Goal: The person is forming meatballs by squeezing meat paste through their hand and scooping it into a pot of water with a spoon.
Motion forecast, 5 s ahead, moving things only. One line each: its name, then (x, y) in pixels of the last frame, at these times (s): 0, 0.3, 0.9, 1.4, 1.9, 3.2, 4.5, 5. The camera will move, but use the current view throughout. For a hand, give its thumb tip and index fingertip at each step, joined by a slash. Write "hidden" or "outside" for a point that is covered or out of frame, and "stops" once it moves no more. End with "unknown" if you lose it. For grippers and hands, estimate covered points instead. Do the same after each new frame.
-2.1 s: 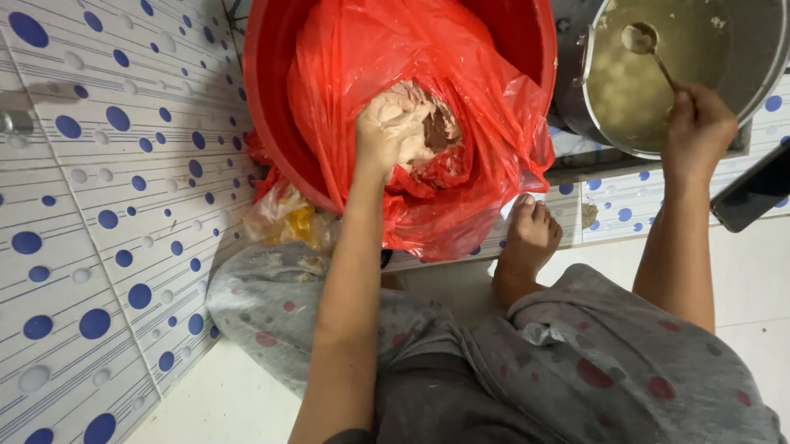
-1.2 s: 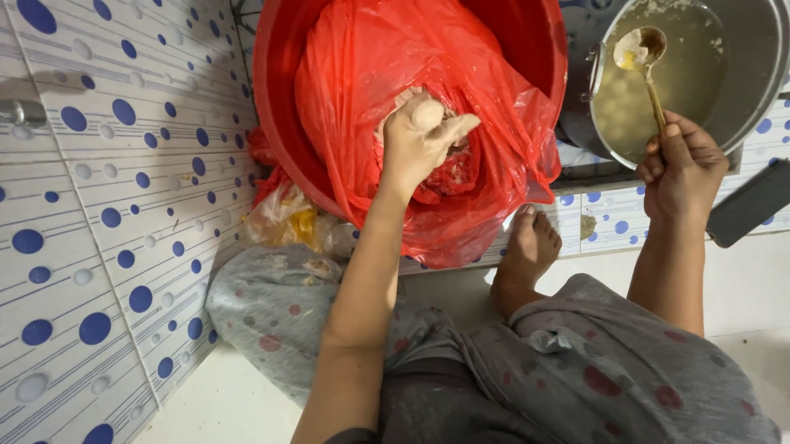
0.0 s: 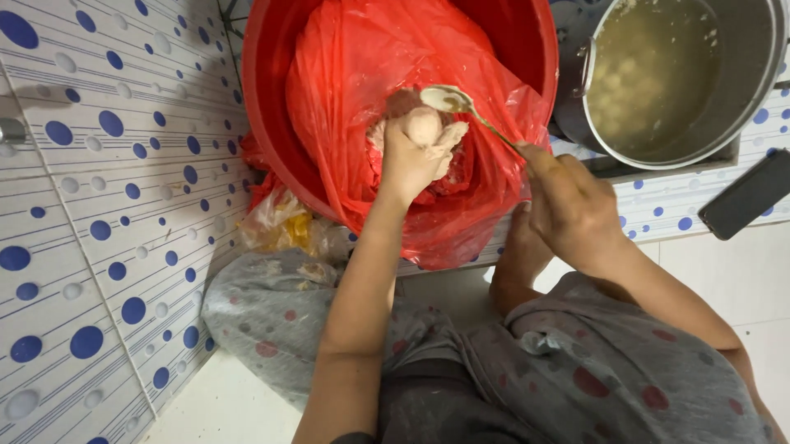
gold metal spoon: (474, 116) (468, 136) (655, 81) (622, 56) (489, 167) (532, 138) (478, 121) (510, 143)
handful of pink meat paste: (421, 136) (420, 136) (418, 132) (438, 143) (439, 129) (427, 125) (430, 142) (414, 135)
pink meatball: (422, 126) (431, 127) (636, 58) hidden hidden hidden hidden hidden
pink meatball: hidden hidden hidden hidden hidden (425, 117) (428, 128) (482, 130)
left hand: (460, 132)/(446, 128) (447, 125)/(446, 124) (438, 129)/(427, 138) (447, 112)/(435, 103) (490, 145)/(472, 109) (450, 132)/(440, 116) (472, 134)/(455, 137) (434, 133)/(431, 135)
right hand: (540, 162)/(520, 144) (516, 177)/(504, 162) (679, 126)/(668, 118) (636, 120)/(647, 94) (523, 179)/(510, 179) (578, 169)/(565, 161) (545, 159)/(523, 148) (556, 171)/(546, 162)

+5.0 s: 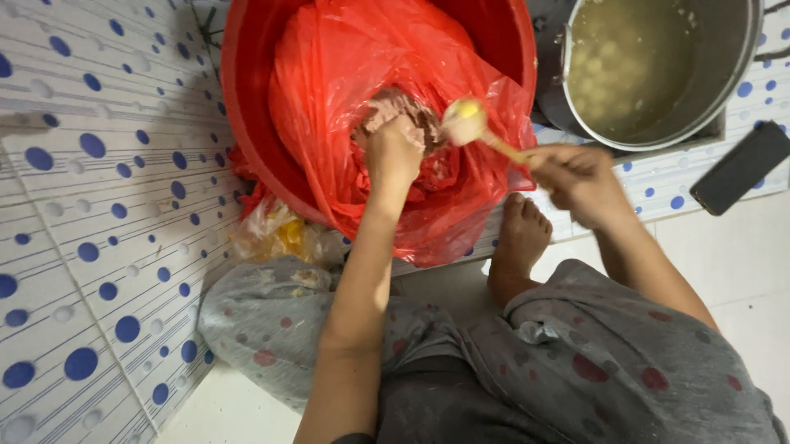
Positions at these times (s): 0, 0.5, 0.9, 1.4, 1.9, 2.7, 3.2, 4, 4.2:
gold metal spoon: (489, 138) (642, 51) (478, 159) (476, 151) (483, 143) (488, 139) (494, 111) (461, 154) (565, 103)
handful of pink meat paste: (396, 136) (404, 133) (417, 132) (383, 123) (403, 129) (402, 138) (406, 132) (404, 144) (396, 137)
pink meatball: (460, 127) (633, 25) hidden hidden hidden hidden hidden hidden hidden
pink meatball: hidden hidden hidden hidden hidden (405, 129) (409, 125) (434, 143) (539, 78)
left hand: (416, 133)/(414, 135) (426, 129)/(412, 139) (414, 99)/(408, 100) (409, 104)/(389, 105) (426, 109)/(418, 109) (426, 125)/(416, 133) (450, 131)/(431, 105) (426, 139)/(423, 140) (417, 133)/(408, 142)
right hand: (536, 162)/(525, 154) (648, 92)/(644, 78) (519, 176)/(507, 172) (522, 175)/(508, 166) (528, 173)/(515, 164) (532, 168)/(519, 160) (544, 146)/(528, 135) (512, 171)/(501, 165) (598, 143)/(591, 131)

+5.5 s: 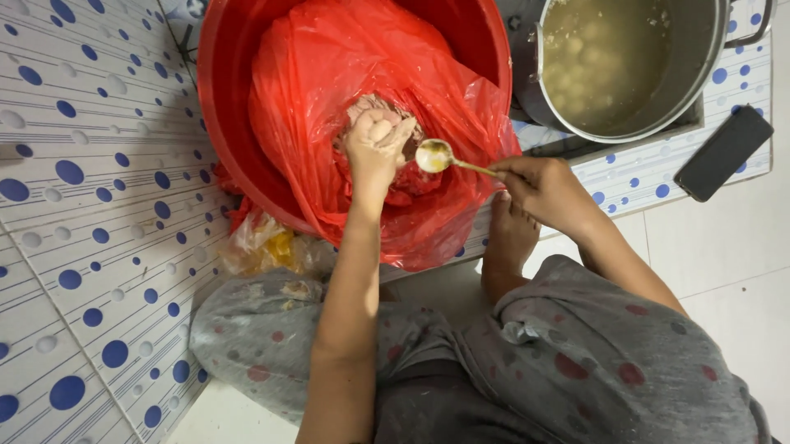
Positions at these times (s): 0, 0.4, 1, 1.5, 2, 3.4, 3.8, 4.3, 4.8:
gold metal spoon: (458, 163) (486, 128) (493, 123) (495, 122) (454, 118) (564, 37) (425, 168) (415, 160) (411, 170)
handful of pink meat paste: (380, 131) (383, 134) (396, 137) (388, 143) (397, 144) (384, 137) (387, 154) (377, 146) (380, 143)
left hand: (412, 124)/(395, 120) (390, 110)/(394, 118) (421, 143)/(414, 129) (428, 129)/(410, 146) (434, 137)/(415, 132) (411, 132)/(384, 142) (399, 113)/(375, 123) (355, 112)/(364, 116) (374, 112)/(379, 121)
right hand: (503, 180)/(493, 173) (533, 156)/(518, 148) (542, 151)/(529, 143) (545, 150)/(534, 140) (517, 152)/(496, 142) (595, 104)/(585, 96) (467, 179)/(455, 175) (453, 183)/(439, 170) (473, 186)/(451, 174)

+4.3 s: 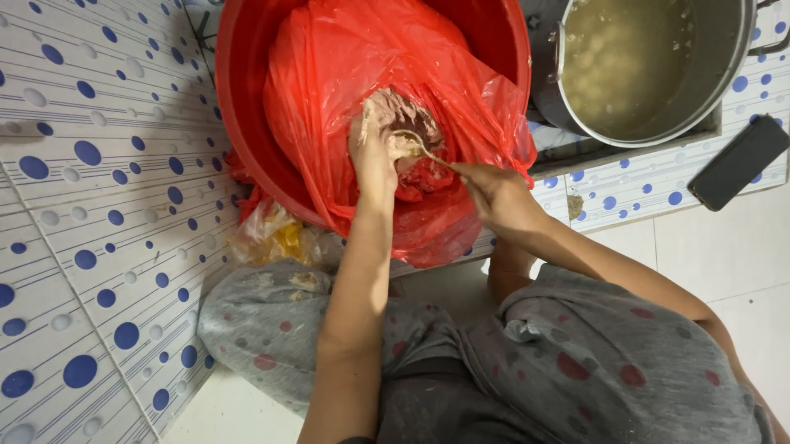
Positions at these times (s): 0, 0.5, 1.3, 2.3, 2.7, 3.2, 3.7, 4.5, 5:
gold metal spoon: (427, 153) (423, 163) (525, 88) (544, 83) (545, 84) (479, 111) (449, 136) (606, 56) (638, 31)
handful of pink meat paste: (388, 138) (392, 135) (393, 129) (405, 132) (409, 142) (412, 137) (407, 141) (400, 138) (390, 125)
pink meatball: hidden hidden hidden hidden (412, 135) (415, 129) (417, 132) (583, 51) hidden
left hand: (368, 102)/(376, 107) (387, 103)/(391, 113) (429, 125)/(413, 128) (432, 117)/(432, 125) (442, 136)/(431, 131) (454, 133)/(436, 114) (442, 137)/(433, 131) (417, 130)/(409, 144) (418, 119)/(403, 129)
right hand: (465, 178)/(451, 164) (485, 181)/(463, 168) (562, 134)/(551, 117) (575, 132)/(570, 116) (577, 133)/(572, 117) (538, 147)/(521, 136) (497, 167)/(482, 155) (627, 85)/(622, 71) (657, 70)/(648, 59)

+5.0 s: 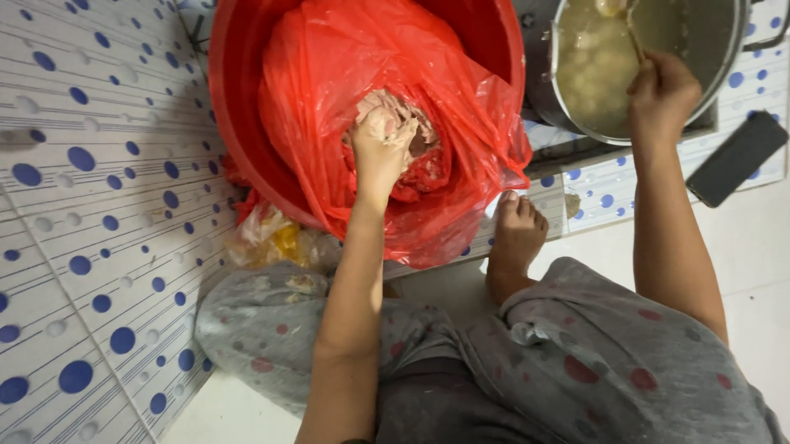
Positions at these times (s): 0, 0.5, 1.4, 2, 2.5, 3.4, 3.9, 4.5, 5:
gold metal spoon: (631, 30) (437, 157) (424, 143) (520, 80) (520, 81) (517, 85) (461, 113) (450, 148) (623, 60)
handful of pink meat paste: (384, 128) (404, 134) (398, 137) (397, 131) (398, 124) (395, 132) (407, 138) (390, 142) (389, 153)
pink meatball: hidden hidden hidden hidden hidden (398, 123) (409, 131) (420, 141) (599, 61)
left hand: (412, 122)/(397, 132) (417, 122)/(428, 113) (372, 108)/(396, 113) (430, 127)/(414, 135) (430, 122)/(419, 111) (437, 128)/(418, 129) (440, 137)/(423, 127) (414, 139)/(409, 136) (407, 166)/(405, 150)
right hand: (651, 68)/(641, 57) (478, 164)/(468, 164) (474, 161)/(452, 145) (560, 121)/(552, 108) (562, 121)/(553, 108) (559, 125)/(551, 112) (517, 145)/(504, 137) (499, 166)/(490, 159) (645, 99)/(640, 81)

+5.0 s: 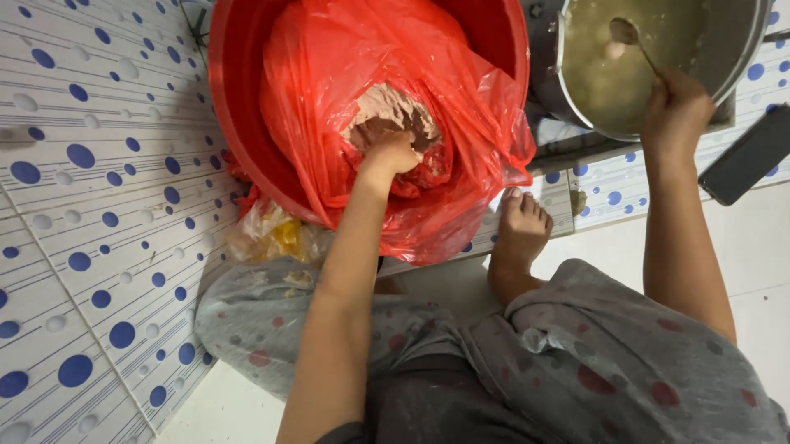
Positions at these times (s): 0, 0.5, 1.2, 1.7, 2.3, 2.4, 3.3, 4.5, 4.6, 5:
gold metal spoon: (641, 48) (638, 39) (618, 45) (438, 162) (463, 136) (469, 135) (478, 130) (498, 125) (519, 98) (454, 93)
handful of pink meat paste: (394, 144) (405, 148) (389, 120) (372, 121) (380, 125) (384, 123) (388, 122) (394, 110) (398, 106) (401, 117)
left hand: (412, 158)/(409, 141) (419, 163)/(416, 159) (420, 147)/(384, 84) (378, 111)/(343, 58) (399, 109)/(379, 89) (396, 98)/(399, 92) (422, 109)/(406, 92) (431, 98)/(423, 95) (437, 109)/(414, 81) (443, 108)/(434, 101)
right hand: (662, 89)/(657, 70) (662, 83)/(659, 64) (641, 88)/(639, 74) (484, 170)/(465, 166) (523, 160)/(507, 151) (522, 159)/(510, 150) (530, 153)/(517, 144) (552, 157)/(540, 139) (568, 143)/(560, 122) (521, 147)/(508, 116)

